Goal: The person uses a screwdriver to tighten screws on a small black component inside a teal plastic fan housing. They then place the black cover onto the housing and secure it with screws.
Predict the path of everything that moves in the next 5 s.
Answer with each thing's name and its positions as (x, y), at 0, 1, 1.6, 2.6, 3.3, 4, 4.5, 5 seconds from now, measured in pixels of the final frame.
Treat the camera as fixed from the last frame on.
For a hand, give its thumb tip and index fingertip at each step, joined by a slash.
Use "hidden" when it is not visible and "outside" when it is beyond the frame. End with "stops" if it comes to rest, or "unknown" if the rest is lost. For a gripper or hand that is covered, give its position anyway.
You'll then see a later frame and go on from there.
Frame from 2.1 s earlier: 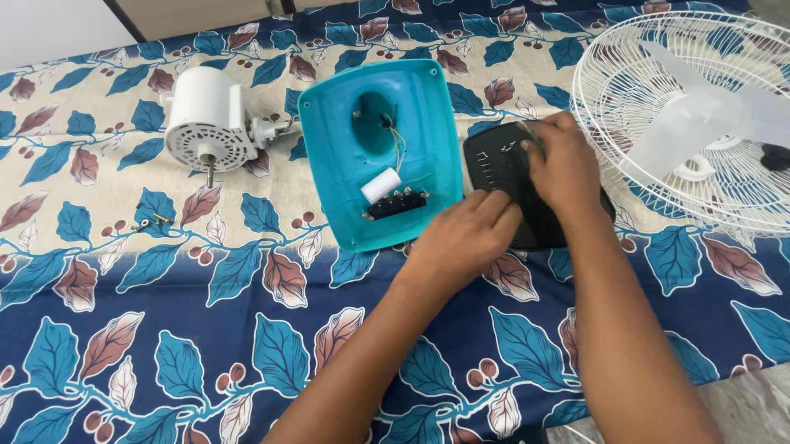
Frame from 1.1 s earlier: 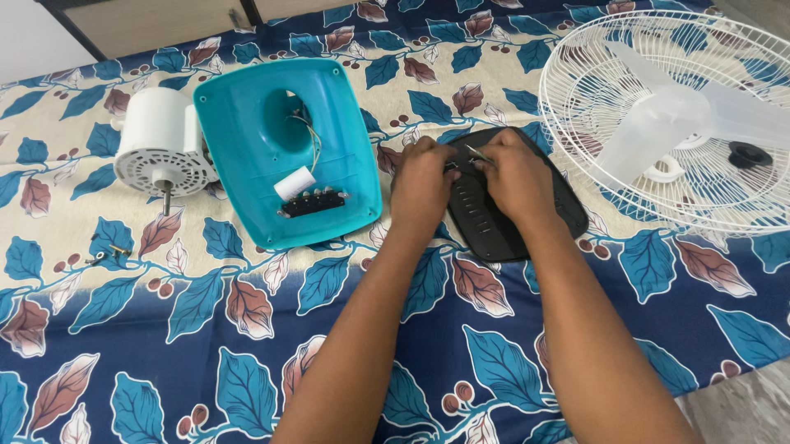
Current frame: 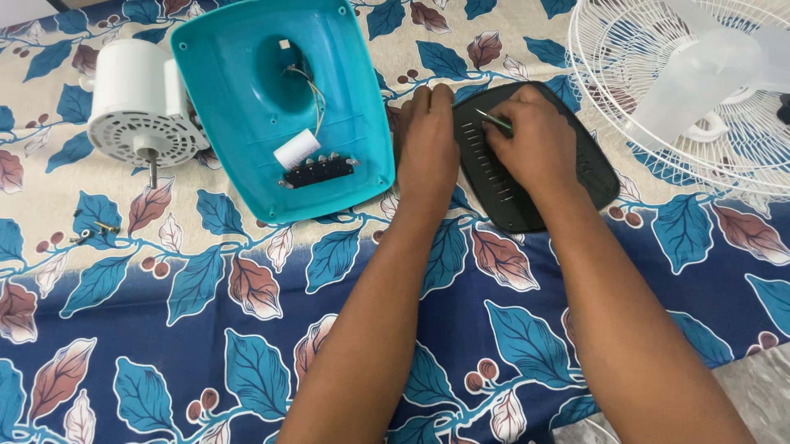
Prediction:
left hand: (441, 130)/(447, 103) (484, 136)/(487, 106) (475, 130)/(487, 110) (437, 119)/(437, 95) (485, 134)/(479, 122) (483, 130)/(477, 122) (479, 132)/(473, 123) (466, 136)/(474, 122)

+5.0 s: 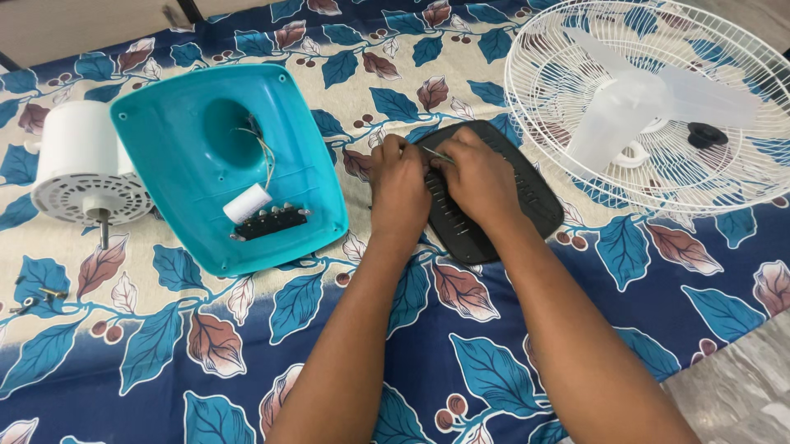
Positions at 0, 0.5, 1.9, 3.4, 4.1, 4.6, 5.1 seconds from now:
small dark-handled screwdriver: (438, 155) (451, 150) (454, 148) (418, 165) (431, 153) stops
small silver screws: hidden (400, 151) hidden (394, 168) stops
left hand: (415, 176)/(421, 163) (417, 152)/(412, 143) (416, 185)/(411, 175) (370, 164)/(369, 131) (389, 176)/(389, 138) (405, 189)/(399, 137) (398, 175)/(389, 140)
right hand: (436, 162)/(439, 157) (439, 153)/(444, 150) (440, 150)/(448, 147) (408, 172)/(406, 160) (419, 156)/(414, 147) stops

